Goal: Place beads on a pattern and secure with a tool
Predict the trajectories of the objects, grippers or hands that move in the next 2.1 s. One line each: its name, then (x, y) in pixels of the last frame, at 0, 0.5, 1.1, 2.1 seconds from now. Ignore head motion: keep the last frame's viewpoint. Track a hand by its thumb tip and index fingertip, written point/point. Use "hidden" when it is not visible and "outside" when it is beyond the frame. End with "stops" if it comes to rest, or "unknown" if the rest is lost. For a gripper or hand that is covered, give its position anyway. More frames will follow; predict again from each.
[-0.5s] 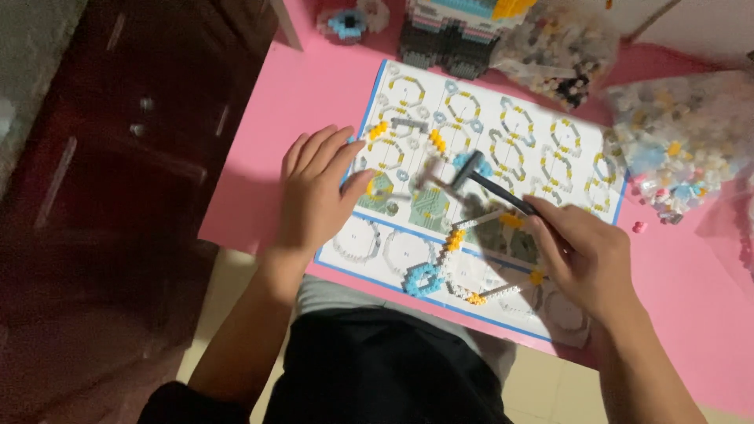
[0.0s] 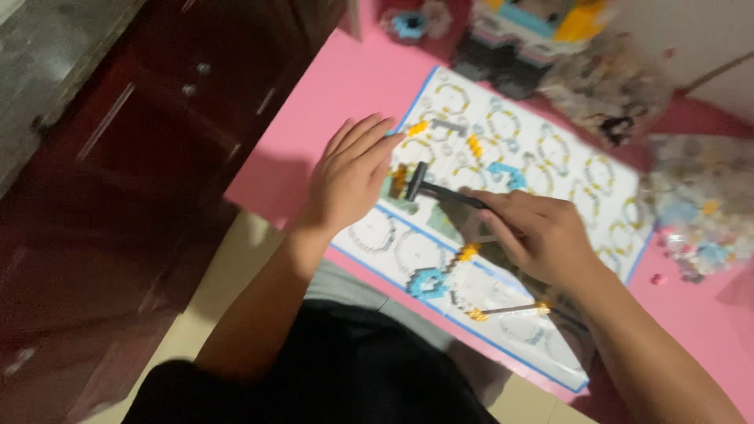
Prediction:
small black toy hammer: (441, 192) (426, 204) (439, 191) (430, 188)
left hand: (389, 156)/(403, 135) (370, 150)/(378, 131) (362, 143)/(365, 120) (355, 139)/(361, 118)
right hand: (482, 211)/(469, 190) (467, 225)/(460, 212) (479, 208)/(466, 194) (490, 213)/(465, 190)

